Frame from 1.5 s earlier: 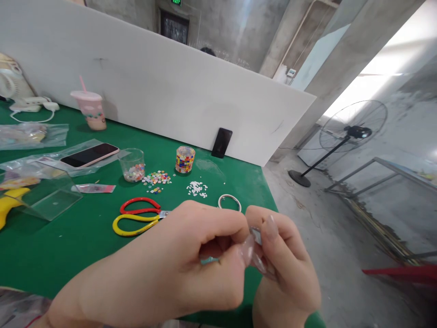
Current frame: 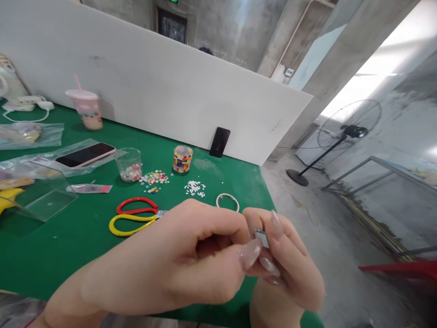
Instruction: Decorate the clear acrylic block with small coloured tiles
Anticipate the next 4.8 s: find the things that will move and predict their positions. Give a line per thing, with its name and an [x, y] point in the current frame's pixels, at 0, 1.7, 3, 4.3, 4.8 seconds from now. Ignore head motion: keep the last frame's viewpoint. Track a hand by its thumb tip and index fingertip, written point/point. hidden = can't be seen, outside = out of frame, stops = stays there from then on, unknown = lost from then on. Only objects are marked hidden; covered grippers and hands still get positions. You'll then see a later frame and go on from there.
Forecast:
small pale blue tile: [262, 239] [263, 241] [262, 240] [264, 234] [253, 229]
left hand: [235, 251]/[220, 272] [258, 254]/[234, 276] [248, 254]/[229, 278] [241, 256]/[232, 273] [231, 243]/[224, 262]

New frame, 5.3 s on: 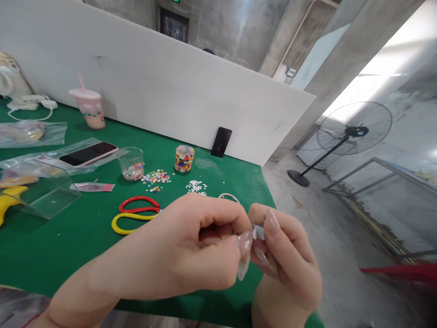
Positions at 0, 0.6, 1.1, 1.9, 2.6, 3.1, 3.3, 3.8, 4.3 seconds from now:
small pale blue tile: [259, 232] [276, 229] [273, 204] [255, 195] [233, 198] [218, 200] [219, 212] [222, 232] hidden
small white tape backing scrap: [254, 233] [239, 197] hidden hidden hidden hidden hidden hidden hidden
left hand: [229, 244]/[219, 260] [227, 199]/[222, 219] [206, 188]/[201, 185] [203, 185]/[201, 182] [245, 179]/[214, 208] [233, 183]/[204, 214] [238, 207]/[215, 222] [224, 223]/[216, 238] [224, 238]/[214, 238]
right hand: [265, 211]/[263, 259] [283, 206]/[283, 255] [277, 185]/[281, 229] [256, 179]/[261, 216] [238, 184]/[244, 216] [223, 209]/[228, 235] [237, 209]/[227, 232] [245, 229]/[237, 252] [237, 230]/[234, 250]

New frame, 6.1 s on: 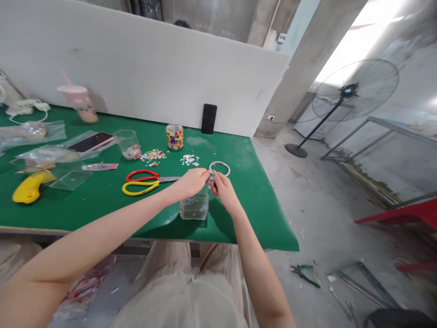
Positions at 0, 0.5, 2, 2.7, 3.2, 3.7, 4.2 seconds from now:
left hand: [211, 170]/[206, 184] [193, 164]/[190, 173] [191, 167]/[193, 166] [189, 168]/[193, 166] [191, 167]/[192, 166] [189, 161]/[189, 162] [182, 174]/[197, 176]
right hand: [210, 170]/[208, 184] [209, 179]/[208, 188] [211, 178]/[211, 190] [205, 181]/[208, 193] [205, 177]/[213, 193] [214, 172]/[214, 191] [221, 182]/[202, 182]

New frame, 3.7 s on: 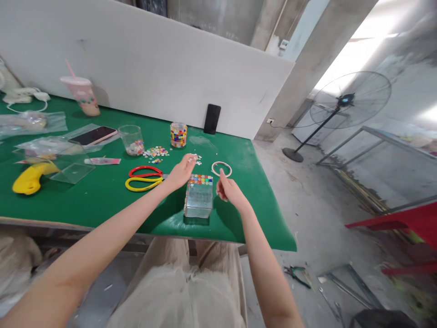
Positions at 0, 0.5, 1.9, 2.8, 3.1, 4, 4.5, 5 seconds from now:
clear acrylic block with coloured tiles: [199, 197] [201, 198] [208, 204] [207, 205] [206, 204] [208, 204] [206, 202] [205, 196]
left hand: [195, 160]/[194, 160] [190, 171]/[203, 174] [198, 179]/[207, 186] [214, 199]/[205, 188] [211, 194]/[204, 190] [195, 170]/[204, 190] [213, 175]/[208, 178] [209, 174]/[204, 170]
right hand: [220, 171]/[218, 190] [227, 181]/[208, 180] [228, 194]/[218, 186] [227, 195]/[217, 187] [219, 192]/[216, 189] [230, 177]/[219, 191] [213, 164]/[209, 164] [201, 170]/[204, 164]

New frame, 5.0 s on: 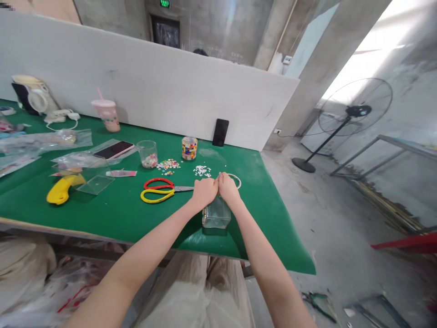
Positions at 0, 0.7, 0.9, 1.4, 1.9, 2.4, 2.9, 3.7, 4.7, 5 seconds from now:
thin white tape roll: [234, 181] [230, 180] [231, 181] [230, 182] [230, 183] [235, 176] [237, 130] [230, 137] [242, 138] [240, 141]
left hand: [220, 186]/[216, 182] [171, 174]/[166, 170] [172, 175]/[169, 171] [169, 173]/[167, 169] [173, 174]/[170, 170] [184, 149]/[183, 155] [222, 130]/[219, 141] [200, 196]/[197, 194] [188, 177]/[185, 172] [189, 176]/[186, 171]
right hand: [212, 182]/[215, 176] [236, 177]/[239, 176] [235, 180]/[237, 178] [226, 186]/[229, 182] [226, 187]/[228, 182] [230, 177]/[231, 176] [247, 134]/[244, 141] [236, 143]/[238, 150] [243, 144]/[242, 152] [241, 146]/[241, 155]

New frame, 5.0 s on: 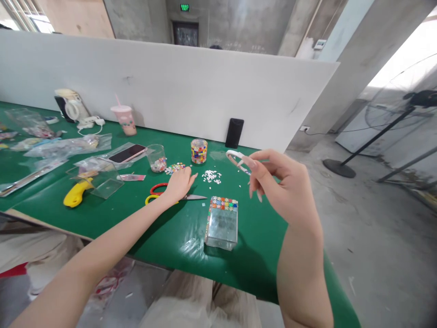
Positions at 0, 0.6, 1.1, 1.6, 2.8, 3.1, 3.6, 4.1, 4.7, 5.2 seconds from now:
thin white tape roll: [240, 161] [247, 157] [249, 158] [236, 156] [242, 164] [243, 167] [243, 170] [243, 171] [260, 170] [255, 172]
small grey-blue tile: [203, 205] hidden hidden hidden [220, 150] [229, 158] [229, 161] [229, 163] [221, 155] [215, 149]
left hand: [196, 183]/[193, 177] [205, 208]/[202, 202] [209, 208]/[206, 203] [205, 128]/[201, 149] [230, 159]/[238, 145] [234, 171]/[246, 152] [236, 162]/[245, 162] [238, 162]/[245, 164] [222, 135]/[219, 156] [227, 144]/[232, 146]
right hand: [248, 161]/[248, 172] [255, 158]/[254, 170] [257, 158]/[256, 168] [248, 160]/[238, 164] [245, 176]/[238, 166] [245, 176]/[237, 169] [244, 178]/[237, 172] [244, 175]/[236, 175] [264, 182]/[257, 177] [257, 179]/[248, 174]

